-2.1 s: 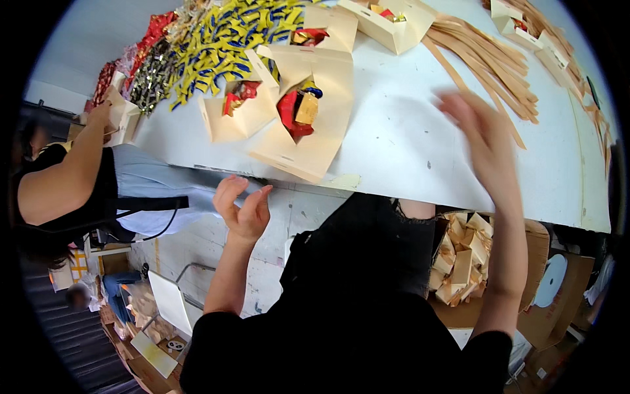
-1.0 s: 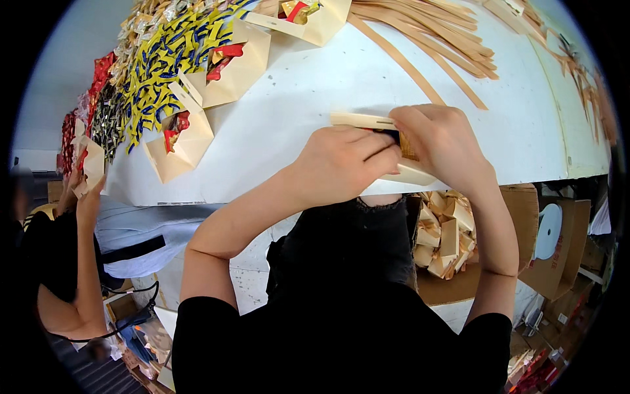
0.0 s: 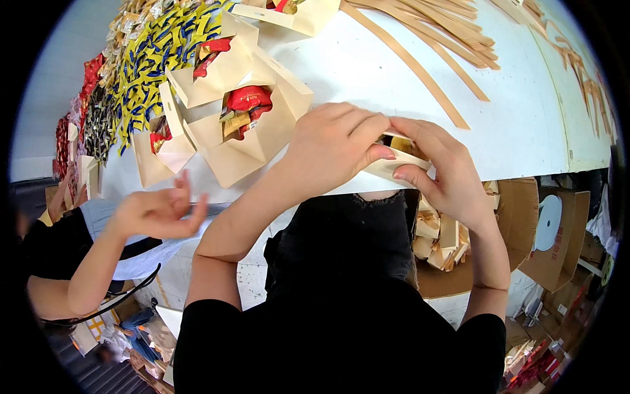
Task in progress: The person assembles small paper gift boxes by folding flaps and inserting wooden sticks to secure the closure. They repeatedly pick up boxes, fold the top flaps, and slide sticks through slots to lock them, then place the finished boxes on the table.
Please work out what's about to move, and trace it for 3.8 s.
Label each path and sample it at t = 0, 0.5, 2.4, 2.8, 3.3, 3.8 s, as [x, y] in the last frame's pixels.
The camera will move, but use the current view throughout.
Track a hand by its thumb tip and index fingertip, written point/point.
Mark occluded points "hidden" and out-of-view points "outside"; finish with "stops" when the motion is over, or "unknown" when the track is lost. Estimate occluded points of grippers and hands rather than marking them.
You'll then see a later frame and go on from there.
cream paper gift box: [392, 156] [387, 160] [406, 135] [401, 146] [409, 141] [403, 157]
tan ribbon strip: [412, 64] [412, 64] [512, 242] [419, 180] [415, 174] [414, 174]
left hand: [388, 162]/[383, 126] [373, 163]/[378, 144] [393, 134]/[398, 121] [382, 142]/[385, 127] [390, 144]/[386, 142] [393, 133]/[392, 128]
right hand: [399, 164]/[397, 123] [405, 168]/[397, 144] [599, 252]/[601, 244] [421, 164]/[440, 153] [420, 161]/[435, 154] [415, 152]/[412, 134]

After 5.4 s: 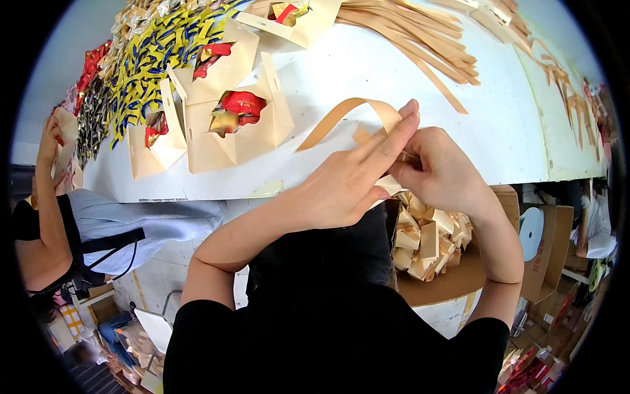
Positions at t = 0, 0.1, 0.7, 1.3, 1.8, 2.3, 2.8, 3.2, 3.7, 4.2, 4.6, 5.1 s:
cream paper gift box: [394, 167] [396, 170] [394, 176] [396, 158] [393, 174] [379, 178] [373, 164] [378, 162] [385, 158] [385, 159] [377, 145] [373, 148]
tan ribbon strip: [386, 116] [391, 115] [413, 166] [419, 149] [402, 171] [390, 162] [386, 165] [387, 159] [392, 158] [391, 156] [391, 158] [387, 163]
left hand: [381, 194]/[411, 113] [382, 192]/[415, 111] [392, 183]/[413, 162] [368, 198]/[373, 185] [377, 235]/[342, 236] [375, 174]/[379, 162] [335, 208]/[346, 184] [378, 175]/[368, 161] [376, 165]/[373, 166] [369, 156]/[372, 168] [385, 160]/[385, 171] [372, 178]/[379, 184]
right hand: [393, 161]/[400, 163] [389, 167]/[399, 167] [419, 146]/[417, 131] [465, 121]/[440, 113] [450, 96]/[434, 107] [467, 80]/[461, 75] [393, 169]/[396, 154] [390, 169]/[394, 153] [393, 166]/[404, 152] [400, 166]/[407, 156] [404, 161]/[408, 158] [418, 134]/[419, 130]

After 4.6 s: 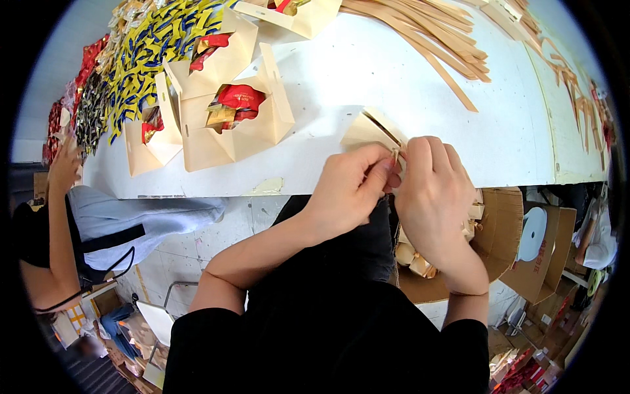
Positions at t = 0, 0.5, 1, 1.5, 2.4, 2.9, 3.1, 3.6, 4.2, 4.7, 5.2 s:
cream paper gift box: [382, 143] [378, 146] [381, 148] [391, 176] [391, 169] [388, 167] [386, 162] [399, 158] [459, 234] [431, 233] [431, 233]
tan ribbon strip: [397, 158] [392, 162] [396, 168] [395, 168] [398, 164] [400, 160] [407, 164] [401, 149] [475, 246] hidden hidden
cream paper gift box: [236, 112] [236, 112] [236, 112] [236, 112] [236, 112] [236, 112] [236, 112] [236, 112] [236, 112] [300, 107] [398, 136]
left hand: [390, 160]/[390, 171] [376, 178]/[383, 184] [372, 197]/[368, 188] [388, 169]/[391, 159] [392, 164]/[391, 156] [388, 169]/[389, 161] [393, 156]/[393, 149] [375, 130]/[381, 133] [409, 241]/[414, 211] [236, 211]/[235, 212] [390, 149]/[391, 142]
right hand: [410, 161]/[415, 158] [425, 133]/[426, 129] [407, 159]/[399, 139] [402, 159]/[397, 142] [413, 165]/[413, 161] [403, 159]/[406, 141] [406, 163]/[411, 143] [429, 154]/[434, 148] [506, 228]/[506, 221] [358, 78]/[359, 70] [414, 107]/[405, 99]

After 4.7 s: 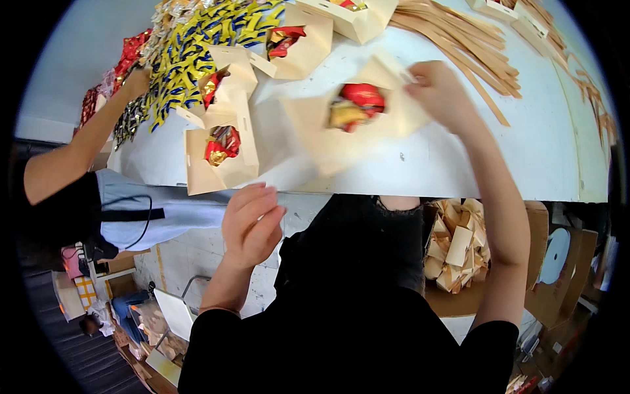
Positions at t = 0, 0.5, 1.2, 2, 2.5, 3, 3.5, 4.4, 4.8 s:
cream paper gift box: [356, 110] [435, 142] [424, 168] [412, 174] [440, 240] [442, 241] [432, 241] [430, 154] [423, 154]
tan ribbon strip: [474, 81] [474, 81] [474, 81] [458, 84] [516, 162] [450, 133] [455, 146] [447, 162] [444, 168]
left hand: [285, 205]/[286, 205] [433, 156]/[435, 149] [424, 175]/[425, 156] [406, 154]/[413, 146] [458, 215]/[464, 214] [461, 200]/[460, 204] [455, 215]/[446, 217] [419, 163]/[425, 127] [417, 180]/[402, 157]
right hand: [403, 89]/[404, 82] [455, 118]/[447, 111] [440, 177]/[440, 155] [469, 106]/[470, 103] [526, 161]/[526, 155] [466, 188]/[457, 135] [470, 142]/[453, 137] unknown

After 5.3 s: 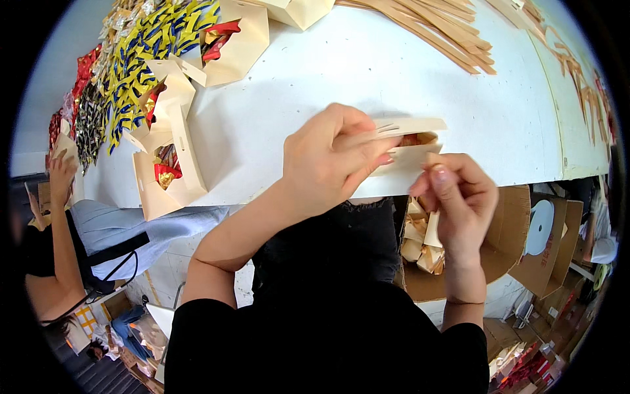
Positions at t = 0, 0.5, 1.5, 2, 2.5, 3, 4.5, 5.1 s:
cream paper gift box: [392, 146] [397, 150] [381, 145] [381, 128] [390, 116] [390, 116] [388, 156] [383, 158]
tan ribbon strip: [429, 163] [439, 155] [403, 152] [420, 133] [394, 148] [392, 140] [386, 141] [381, 137]
left hand: [383, 162]/[384, 145] [383, 168]/[386, 151] [368, 141]/[370, 131] [350, 132]/[356, 117] [368, 127]/[366, 113] [370, 131]/[369, 115] [378, 185]/[393, 123] [368, 172]/[395, 100]
right hand: [437, 166]/[428, 158] [442, 156]/[441, 146] [405, 148]/[403, 144] [417, 133]/[414, 125] [403, 137]/[422, 131] [396, 134]/[412, 123] [411, 168]/[409, 128] [372, 203]/[356, 199]

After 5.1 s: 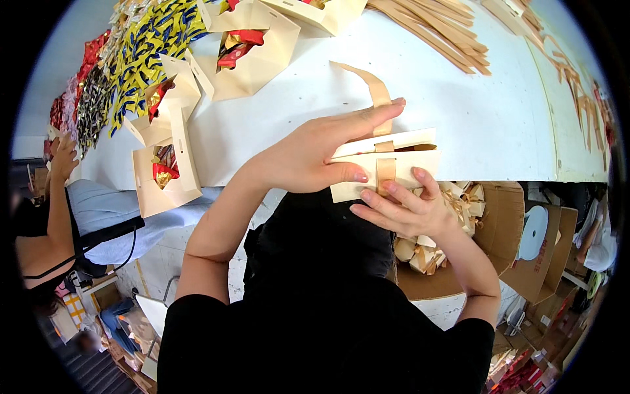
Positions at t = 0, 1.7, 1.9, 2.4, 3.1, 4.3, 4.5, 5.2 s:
cream paper gift box: [384, 164] [392, 164] [385, 147] [368, 151] [366, 120] [366, 126] [368, 128] [375, 139]
tan ribbon strip: [384, 143] [405, 142] [396, 122] [378, 142] [378, 125] [374, 121] [375, 125] [380, 126]
left hand: [368, 177]/[400, 107] [369, 173]/[412, 108] [356, 154]/[376, 55] [343, 157]/[385, 83] [355, 147]/[366, 133] [372, 142]/[366, 142] [368, 153]/[361, 153] [371, 154]/[366, 153]
right hand: [371, 206]/[355, 201] [427, 137]/[420, 108] [430, 166]/[420, 132] [413, 130]/[394, 99] [393, 134]/[389, 97] [387, 133]/[385, 99] [390, 130]/[387, 104] [386, 116]/[394, 109]

